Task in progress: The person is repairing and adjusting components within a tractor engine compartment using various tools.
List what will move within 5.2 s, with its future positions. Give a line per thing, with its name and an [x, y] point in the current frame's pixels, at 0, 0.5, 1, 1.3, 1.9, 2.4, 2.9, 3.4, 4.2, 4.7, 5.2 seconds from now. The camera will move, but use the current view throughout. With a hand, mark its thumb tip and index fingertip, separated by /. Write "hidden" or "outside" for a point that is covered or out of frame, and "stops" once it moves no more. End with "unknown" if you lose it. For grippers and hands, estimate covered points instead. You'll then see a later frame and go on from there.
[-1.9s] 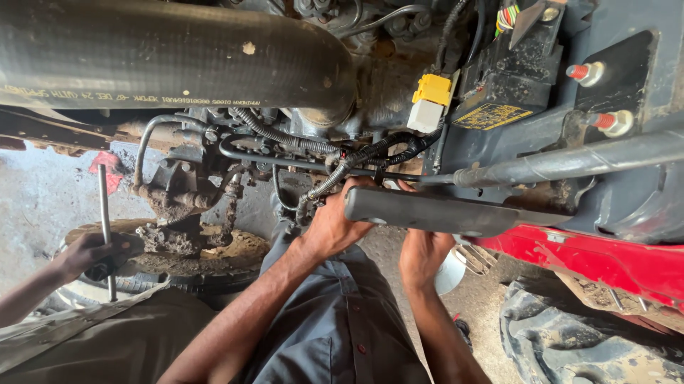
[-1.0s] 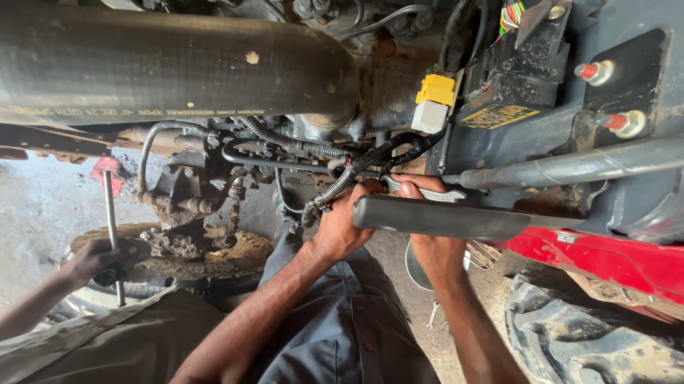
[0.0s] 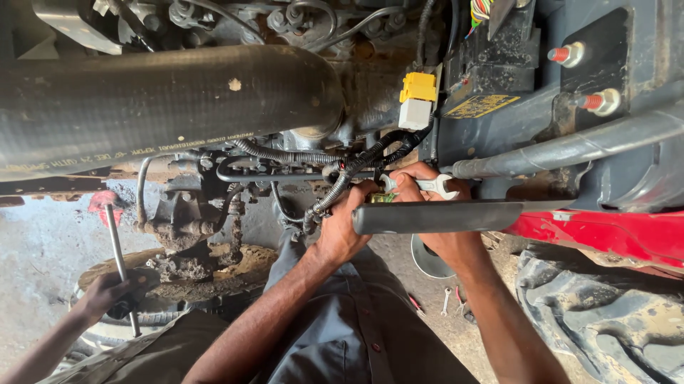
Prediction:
silver open-end wrench: [421, 185] [421, 182] [421, 181] [421, 182] [420, 184] [410, 185] [430, 179] [449, 173] hidden hidden [425, 176]
left hand: [377, 216]/[371, 185] [382, 211]/[371, 183] [381, 198]/[370, 183] [384, 206]/[374, 185] [388, 211]/[374, 189] [393, 211]/[376, 181] [388, 213]/[373, 179] [387, 212]/[370, 177] [382, 207]/[367, 180] [386, 212]/[368, 181] [388, 207]/[367, 180]
right hand: [396, 195]/[394, 179] [397, 187]/[393, 178] [399, 181]/[393, 177] [397, 183]/[392, 180] [395, 197]/[392, 182] [382, 185]/[386, 185] [404, 196]/[395, 182] [404, 190]/[395, 181] [412, 200]/[405, 183] [399, 201]/[388, 189] [393, 201]/[384, 189]

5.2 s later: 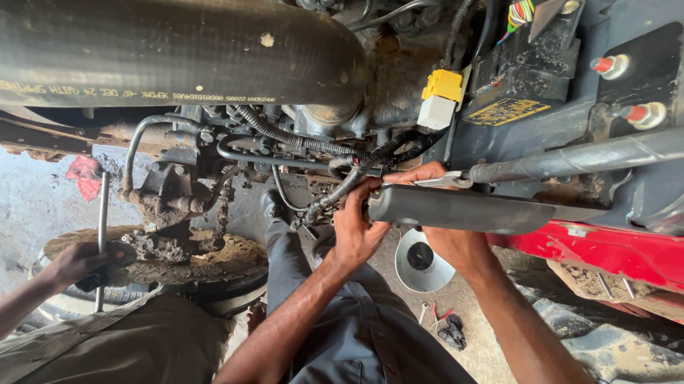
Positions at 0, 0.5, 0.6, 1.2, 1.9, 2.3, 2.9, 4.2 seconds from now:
silver open-end wrench: [436, 181] [425, 186] [422, 187] [443, 183] [432, 195] [413, 183] hidden [422, 178]
left hand: [391, 210]/[373, 181] [387, 211]/[374, 189] [386, 210]/[371, 189] [378, 211]/[378, 180] [388, 218]/[391, 182] [388, 217]/[388, 178] [384, 212]/[381, 185] [380, 206]/[384, 171]
right hand: [401, 203]/[393, 190] [396, 200]/[391, 188] [395, 204]/[387, 193] [410, 198]/[401, 187] [409, 194]/[407, 191] [432, 198]/[428, 188] [424, 188]/[413, 172] [394, 173]/[400, 177]

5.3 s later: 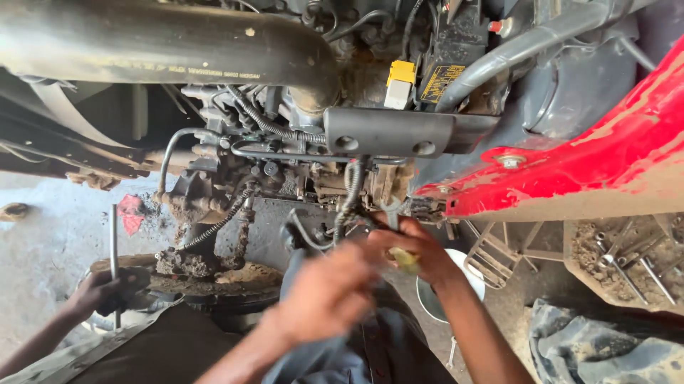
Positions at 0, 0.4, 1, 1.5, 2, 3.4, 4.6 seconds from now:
silver open-end wrench: [392, 214] [385, 195] [498, 271] hidden hidden hidden hidden
black wiring harness with yellow-green connector: [348, 208] [352, 197] [401, 206] [406, 212] [394, 166] [376, 142] [367, 139]
dirty white rag: hidden hidden hidden [391, 342] [348, 168] hidden hidden
left hand: [355, 290]/[361, 274] [349, 237]/[336, 185] [392, 272]/[387, 228] [417, 249]/[387, 210] [312, 114]/[325, 106] [375, 119]/[377, 108] [379, 125]/[378, 111]
right hand: [375, 234]/[361, 226] [362, 204]/[353, 189] [515, 274]/[507, 266] [628, 256]/[616, 249] [456, 265]/[456, 208] [402, 148]/[392, 150] [393, 148]/[412, 128]

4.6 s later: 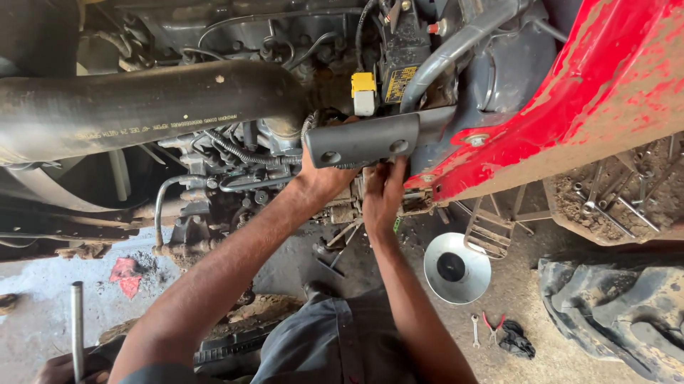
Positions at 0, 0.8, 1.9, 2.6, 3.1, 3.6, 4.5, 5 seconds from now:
black wiring harness with yellow-green connector: [353, 165] [353, 176] [365, 170] [346, 179] [353, 193] [355, 181] [392, 117] hidden
dirty white rag: hidden [349, 217] hidden hidden [330, 239] [346, 192] hidden hidden
left hand: [362, 151]/[358, 139] [375, 164]/[368, 154] [354, 153]/[356, 145] [321, 190]/[319, 176] [333, 193]/[332, 187] [350, 156]/[342, 150] [342, 163]/[348, 149] [351, 156]/[345, 142]
right hand: [378, 168]/[391, 147] [378, 161]/[373, 165] [358, 183]/[364, 179] [357, 165]/[362, 158] [360, 173]/[364, 173] [363, 167]/[363, 161] [375, 149]/[378, 143] [360, 150]/[349, 151]

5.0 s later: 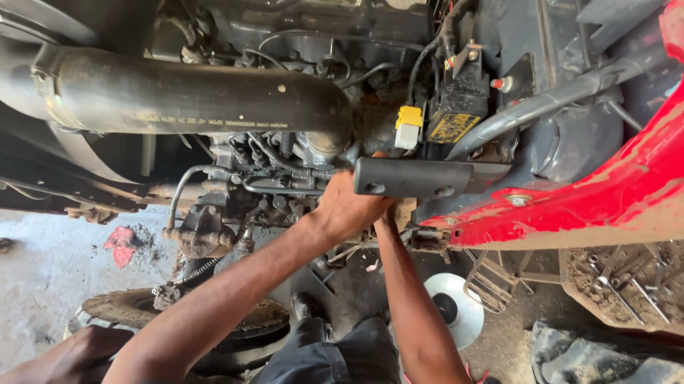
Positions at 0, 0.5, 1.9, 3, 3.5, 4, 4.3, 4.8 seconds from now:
black wiring harness with yellow-green connector: hidden hidden hidden hidden hidden [329, 218] [329, 219] [344, 220]
dirty white rag: hidden hidden hidden [385, 211] [381, 220] [375, 231] [371, 239] [376, 246]
left hand: [393, 190]/[389, 175] [390, 187]/[393, 181] [412, 181]/[409, 164] [390, 188]/[399, 181] [398, 187]/[401, 177] [370, 225]/[367, 214] [369, 212]/[370, 202] [377, 208]/[379, 202]
right hand: [390, 177]/[379, 176] [364, 192]/[365, 183] [374, 198]/[382, 188] [374, 183]/[378, 177] [348, 194]/[351, 187] [402, 197]/[420, 181] [394, 204]/[402, 193] [397, 208]/[400, 200]

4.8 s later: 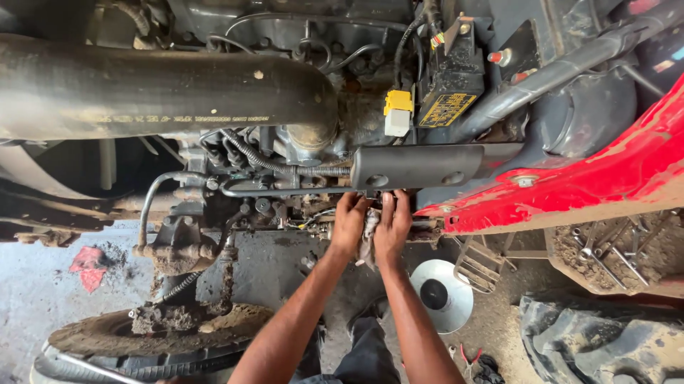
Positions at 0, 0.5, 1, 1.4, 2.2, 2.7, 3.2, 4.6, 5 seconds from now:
black wiring harness with yellow-green connector: [333, 211] [370, 204] [354, 223] [363, 213] [364, 211] [345, 210] [358, 210] [344, 194] [351, 196]
dirty white rag: [369, 235] [372, 227] [359, 268] [344, 236] hidden hidden hidden [315, 280] hidden
left hand: [366, 196]/[367, 190] [372, 194]/[374, 191] [361, 237]/[372, 238] [331, 203]/[331, 199] [350, 218]/[353, 199] [353, 239]/[352, 217] [349, 222]/[351, 202] [311, 233]/[305, 223] [317, 229]/[311, 210]
right hand: [388, 194]/[389, 186] [392, 191]/[395, 186] [390, 190]/[388, 185] [389, 196]/[382, 192] [380, 225]/[383, 213] [358, 226]/[360, 205] [367, 221]/[368, 203] [350, 230]/[346, 223] [357, 231]/[357, 223]

